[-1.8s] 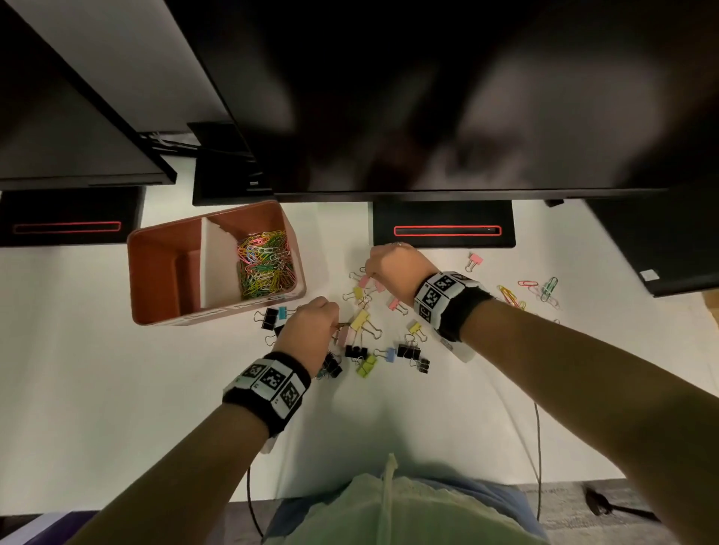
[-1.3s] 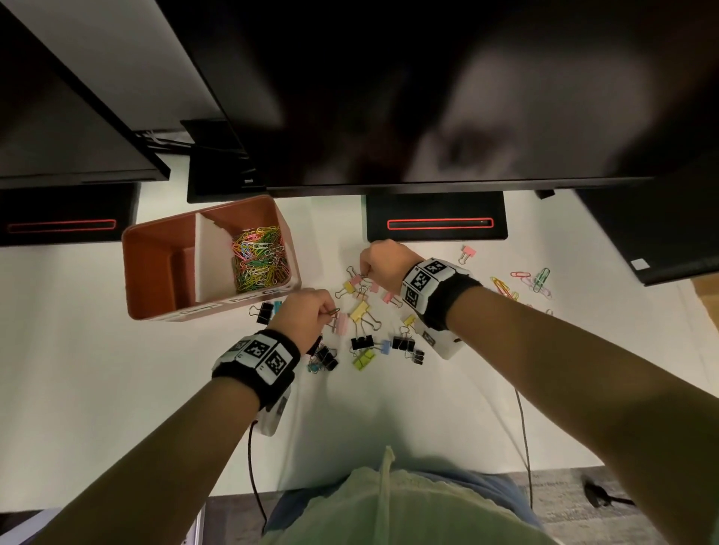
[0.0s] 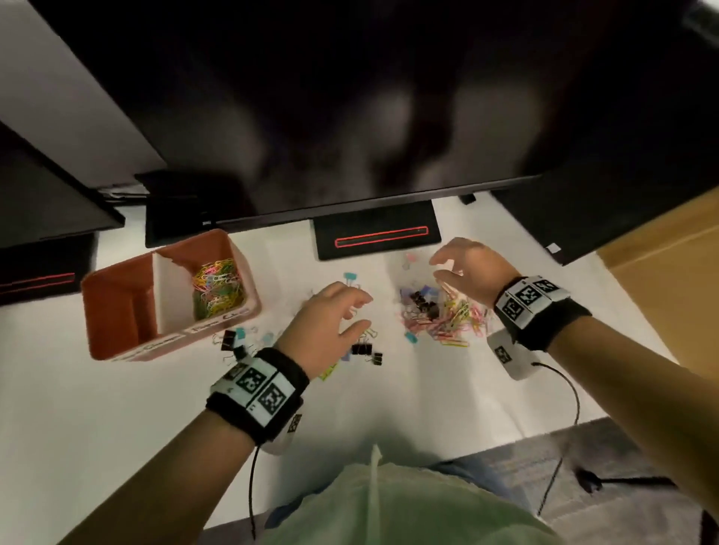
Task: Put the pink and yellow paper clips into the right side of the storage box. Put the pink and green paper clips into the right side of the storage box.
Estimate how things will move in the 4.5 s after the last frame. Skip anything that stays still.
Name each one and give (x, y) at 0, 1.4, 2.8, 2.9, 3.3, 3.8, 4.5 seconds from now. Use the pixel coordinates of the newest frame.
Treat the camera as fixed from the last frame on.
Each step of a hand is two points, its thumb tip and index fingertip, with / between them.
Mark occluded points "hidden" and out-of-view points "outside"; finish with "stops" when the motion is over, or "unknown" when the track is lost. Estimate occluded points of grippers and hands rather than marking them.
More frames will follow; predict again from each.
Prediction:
bunch of pink paper clips: hidden (426, 320) (426, 315) (430, 314) (448, 320) (439, 325) (241, 285)
bunch of pink and yellow paper clips: hidden (451, 319) (471, 311) (476, 313) (475, 319) (463, 316) (342, 283)
left hand: (367, 320)/(374, 300) (413, 324)/(414, 317) (420, 328)/(417, 325) (432, 338)/(427, 335) (440, 332)/(438, 329) (435, 321)/(434, 318) (250, 290)/(241, 295)
right hand: (436, 274)/(431, 265) (457, 322)/(450, 314) (481, 309)/(470, 304) (482, 313)/(470, 305) (480, 324)/(465, 312) (473, 315)/(466, 313) (347, 283)/(344, 279)

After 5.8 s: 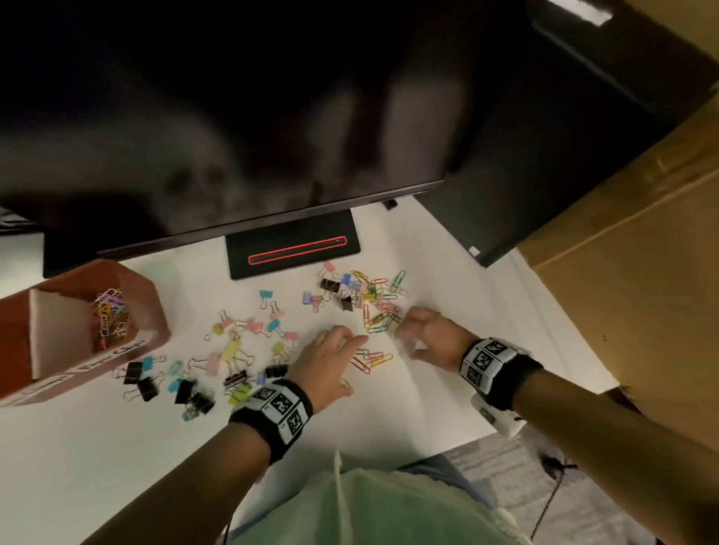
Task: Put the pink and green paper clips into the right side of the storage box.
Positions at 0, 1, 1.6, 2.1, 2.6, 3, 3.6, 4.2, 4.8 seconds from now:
bunch of yellow and red paper clips: (373, 361) (379, 347) (387, 345) (376, 344) (275, 331) (59, 322) hidden hidden hidden
bunch of pink and yellow paper clips: (376, 319) (381, 317) (386, 315) (382, 320) (317, 300) (56, 299) hidden hidden hidden
left hand: (354, 388)/(366, 337) (359, 353)/(360, 342) (380, 345)/(377, 339) (368, 348)/(365, 343) (271, 343)/(272, 341) (57, 326)/(53, 321) (259, 305)/(264, 285) (360, 302)/(357, 296) (370, 316)/(363, 296)
right hand: (412, 356)/(396, 340) (388, 319)/(386, 311) (393, 314)/(394, 311) (396, 317)/(395, 319) (329, 302)/(328, 299) (73, 300)/(74, 286) (326, 282)/(313, 274) (391, 295)/(379, 286) (370, 304)/(363, 293)

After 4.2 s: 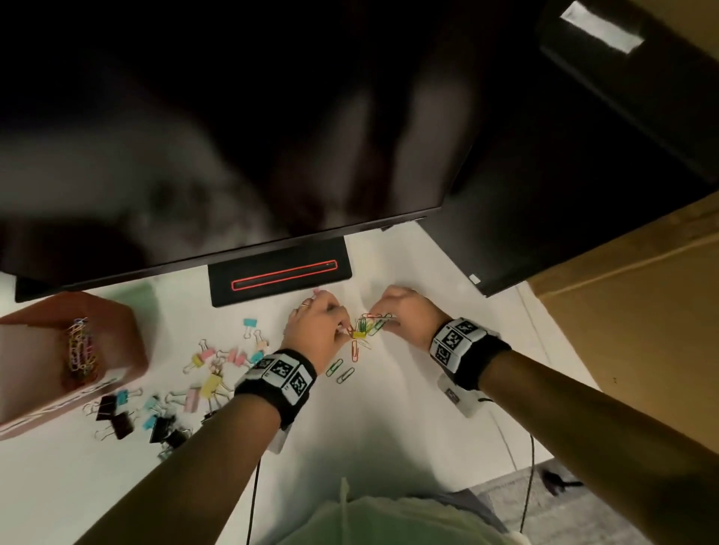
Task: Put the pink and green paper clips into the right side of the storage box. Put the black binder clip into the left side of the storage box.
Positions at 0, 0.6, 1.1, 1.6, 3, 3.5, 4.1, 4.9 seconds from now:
bunch of green and yellow paper clips: (340, 371) (340, 371) (340, 371) (342, 371) (372, 349) (352, 357) (347, 358) (365, 387)
small yellow binder clip: (358, 334) (353, 338) (314, 330) stops
left hand: (349, 334)/(346, 328) (359, 352)/(352, 329) (326, 333)/(322, 311) (348, 382)/(340, 344) (370, 357)/(372, 341) (345, 359)/(343, 351) (338, 359)/(338, 354) (355, 386)/(365, 365)
right hand: (383, 326)/(370, 315) (359, 337)/(353, 324) (373, 329)/(365, 320) (384, 348)/(365, 315) (391, 332)/(384, 329) (393, 334)/(386, 331) (389, 332)/(379, 332) (376, 330)/(368, 326)

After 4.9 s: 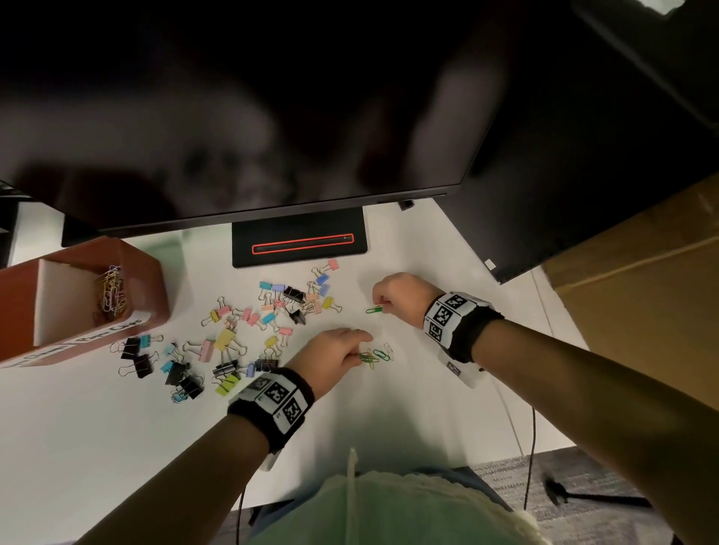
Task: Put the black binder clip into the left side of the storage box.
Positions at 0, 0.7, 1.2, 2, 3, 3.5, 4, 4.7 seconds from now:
bunch of green and yellow paper clips: (370, 357) (389, 351) (349, 339) hidden hidden hidden hidden hidden
green paper clip: (374, 310) (403, 326) (390, 325) (73, 281) hidden hidden hidden hidden
pair of black binder clips: (136, 356) (136, 356) (136, 356) (136, 356) (150, 370) (76, 377) (43, 318) (43, 318)
bunch of black binder clips: (183, 380) (183, 380) (183, 380) (183, 380) (177, 352) (115, 356) outside outside
teal binder clip: hidden hidden hidden (132, 347) (132, 347) (132, 347) (132, 347) (161, 368)
left hand: (360, 354)/(371, 336) (381, 344)/(380, 340) (341, 343)/(342, 340) (38, 310)/(36, 286) (131, 385)/(132, 370) (30, 404)/(25, 383) outside (167, 368)/(177, 339)
right hand: (385, 304)/(378, 301) (414, 324)/(413, 324) (401, 322)/(401, 323) (74, 295)/(86, 273) (166, 382)/(174, 366) (78, 386)/(91, 372) outside (194, 343)/(190, 318)

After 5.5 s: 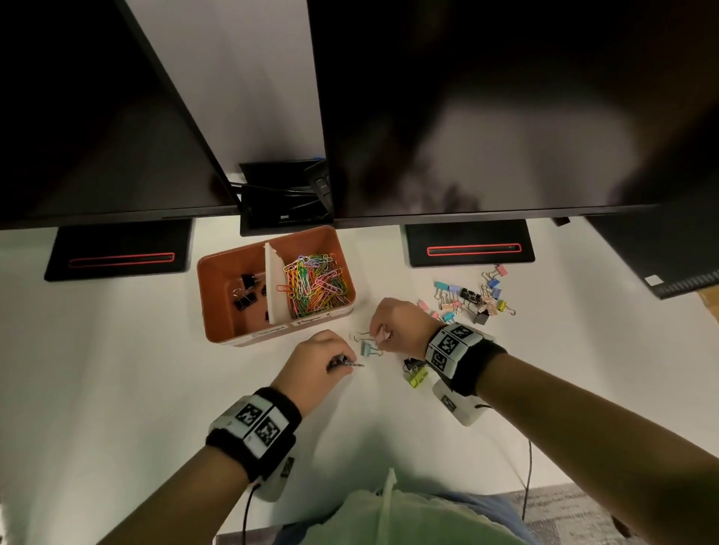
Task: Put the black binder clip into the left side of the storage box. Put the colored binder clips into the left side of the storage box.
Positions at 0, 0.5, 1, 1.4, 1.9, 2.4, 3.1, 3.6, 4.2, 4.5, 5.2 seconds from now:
teal binder clip: (345, 362) (230, 290) hidden hidden hidden hidden hidden hidden hidden hidden hidden
large pink binder clip: (382, 335) (258, 293) (240, 302) (240, 302) (240, 302) (240, 302) hidden hidden hidden hidden hidden
black binder clip: (413, 364) (413, 364) (413, 364) (413, 364) (413, 364) (397, 358) (223, 300) hidden hidden hidden hidden
large yellow binder clip: hidden hidden (411, 335) (411, 335) (410, 327) (417, 326) (230, 285) (254, 305) hidden hidden hidden
lime green binder clip: (418, 376) (418, 376) (418, 376) (418, 376) (418, 376) (418, 376) (418, 376) (418, 376) (417, 355) (405, 348) (381, 377)
bunch of black binder clips: hidden hidden hidden hidden (453, 362) (453, 362) (453, 362) (453, 362) (450, 351) (446, 349) (429, 356)
lavender binder clip: (436, 364) (436, 364) (436, 364) (436, 364) (436, 364) (436, 364) (436, 364) (436, 364) (433, 361) (430, 362) (414, 367)
left hand: (350, 367)/(355, 360) (224, 294)/(230, 275) (300, 318)/(309, 297) (379, 359)/(390, 333) (379, 366)/(384, 366) (396, 359)/(400, 355) (219, 282)/(226, 284) (381, 356)/(383, 319) (427, 362)/(434, 327) (415, 354)/(417, 339) (387, 368)/(392, 362)
right hand: (381, 345)/(373, 338) (252, 310)/(243, 297) (375, 305)/(370, 280) (433, 365)/(419, 320) (420, 344)/(403, 321) (420, 332)/(410, 322) (230, 281)/(228, 258) (426, 338)/(422, 302) (446, 359)/(439, 325) (446, 357)/(443, 343) (432, 361)/(432, 354)

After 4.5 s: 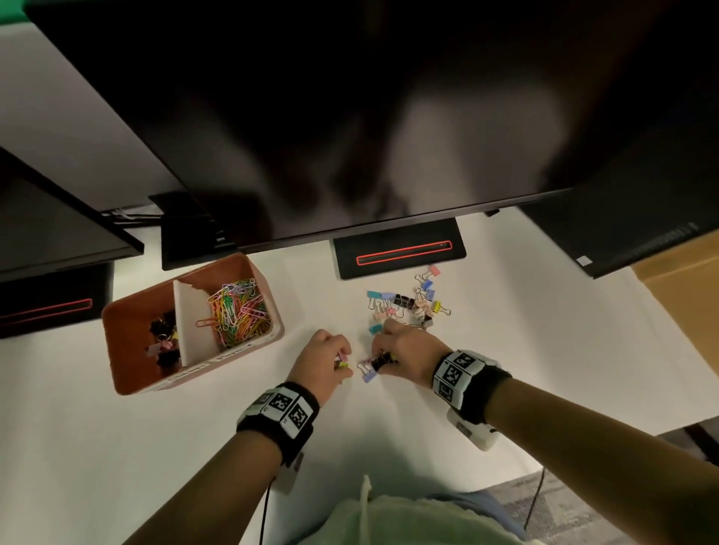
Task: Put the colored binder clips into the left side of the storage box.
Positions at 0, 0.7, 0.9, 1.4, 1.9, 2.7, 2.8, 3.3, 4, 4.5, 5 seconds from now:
lime green binder clip: (343, 364) (315, 400) (298, 399) (144, 359) (144, 359) hidden hidden hidden hidden hidden hidden
bunch of black binder clips: (381, 361) (363, 371) (348, 367) (130, 335) hidden hidden hidden hidden hidden hidden hidden
lavender binder clip: (368, 375) (353, 382) (353, 382) (353, 382) (353, 382) (353, 372) (358, 360) hidden hidden hidden hidden
small teal binder clip: (375, 328) (375, 328) (375, 328) (375, 328) (375, 328) (375, 328) (375, 328) (374, 339) (134, 344) hidden hidden
small black binder clip: hidden hidden hidden hidden hidden (421, 316) (422, 317) (436, 323) (216, 335) (237, 327) hidden
left hand: (349, 371)/(350, 355) (319, 390)/(321, 385) (301, 388)/(302, 383) (105, 358)/(111, 330) (259, 374)/(265, 340) (361, 375)/(356, 371) (367, 365)/(363, 359) (378, 346)/(376, 335) (154, 341)/(148, 342) (131, 334)/(160, 327) (394, 324)/(405, 298)
right hand: (380, 370)/(379, 354) (366, 376)/(366, 368) (350, 372)/(352, 366) (130, 346)/(130, 333) (324, 323)/(318, 297) (411, 323)/(409, 316) (412, 324)/(412, 319) (425, 327)/(420, 324) (203, 347)/(201, 342) (230, 338)/(222, 322) (424, 334)/(426, 297)

